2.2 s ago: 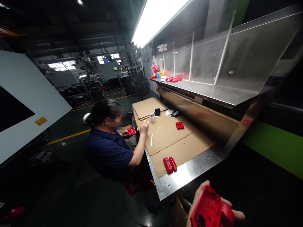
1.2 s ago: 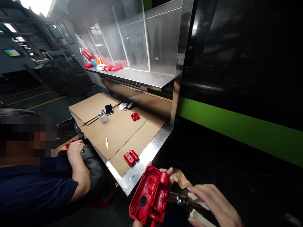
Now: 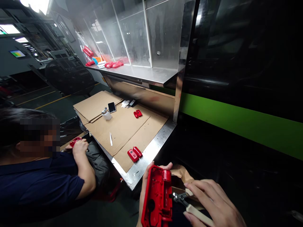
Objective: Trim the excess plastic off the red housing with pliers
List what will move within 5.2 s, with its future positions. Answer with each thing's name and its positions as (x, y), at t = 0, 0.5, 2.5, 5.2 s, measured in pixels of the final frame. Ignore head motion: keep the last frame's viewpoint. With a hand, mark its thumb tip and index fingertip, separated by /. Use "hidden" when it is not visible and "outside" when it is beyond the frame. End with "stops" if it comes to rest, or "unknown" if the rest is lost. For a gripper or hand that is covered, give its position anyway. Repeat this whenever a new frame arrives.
red plastic housing: hidden (152, 190) hidden (184, 213)
cream-handled cutting pliers: (188, 202) (199, 197) (181, 189) (212, 198)
right hand: (188, 207)/(189, 187) (195, 204)/(196, 182) (180, 195)/(178, 176) (215, 196)/(203, 179)

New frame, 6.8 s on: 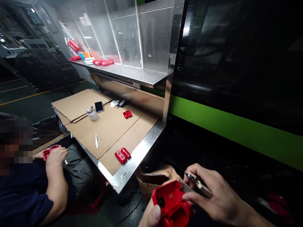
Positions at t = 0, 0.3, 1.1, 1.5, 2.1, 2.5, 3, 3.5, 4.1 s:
red plastic housing: (173, 204) (176, 203) (154, 194) (151, 200) (149, 201) (151, 202) (151, 203) (148, 205) (148, 207)
cream-handled cutting pliers: (199, 185) (196, 189) (191, 174) (157, 191) (155, 191) (156, 193) (156, 194) (154, 197) (153, 199)
left hand: (156, 205)/(180, 186) (171, 215)/(176, 177) (129, 179)/(165, 170) (139, 177)/(156, 175) (138, 176)/(154, 174) (141, 177)/(155, 175) (138, 179)/(156, 178) (140, 180)/(154, 173) (141, 183)/(152, 177)
right hand: (185, 195)/(189, 184) (184, 194)/(188, 197) (184, 180)/(184, 167) (152, 198)/(154, 180) (150, 198)/(151, 180) (152, 200)/(153, 181) (151, 202)/(154, 180) (149, 199)/(152, 180) (148, 200)/(156, 190)

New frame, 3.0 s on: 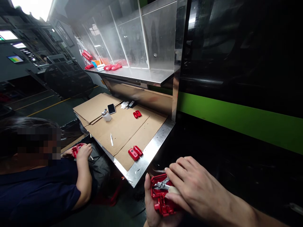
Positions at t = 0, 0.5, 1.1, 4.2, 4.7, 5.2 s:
red plastic housing: (164, 195) (162, 195) (162, 197) hidden hidden (155, 179)
cream-handled cutting pliers: (169, 187) (167, 189) (167, 190) (221, 165) (218, 166) (217, 166)
right hand: (165, 193)/(167, 174) (163, 190)/(165, 173) (162, 191)/(169, 183) (222, 164)/(217, 166) (215, 166)/(214, 163) (215, 165)/(213, 163)

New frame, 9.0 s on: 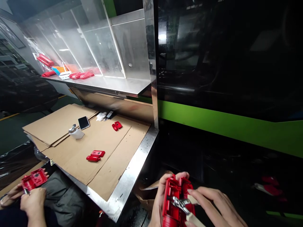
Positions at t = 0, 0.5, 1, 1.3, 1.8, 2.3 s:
red plastic housing: hidden (179, 206) (171, 205) (172, 199) (171, 204) (171, 203)
cream-handled cutting pliers: hidden hidden (202, 212) (192, 222) (182, 223) (181, 221)

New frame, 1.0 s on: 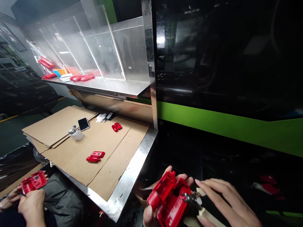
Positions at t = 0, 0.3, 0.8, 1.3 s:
cream-handled cutting pliers: (199, 204) (189, 212) (179, 214) (178, 212)
left hand: (151, 199)/(170, 168) (146, 179)/(180, 168) (149, 180)/(180, 169) (150, 179)/(181, 170)
right hand: (202, 208)/(197, 183) (191, 215)/(184, 191) (182, 208)/(175, 196) (182, 204)/(174, 196)

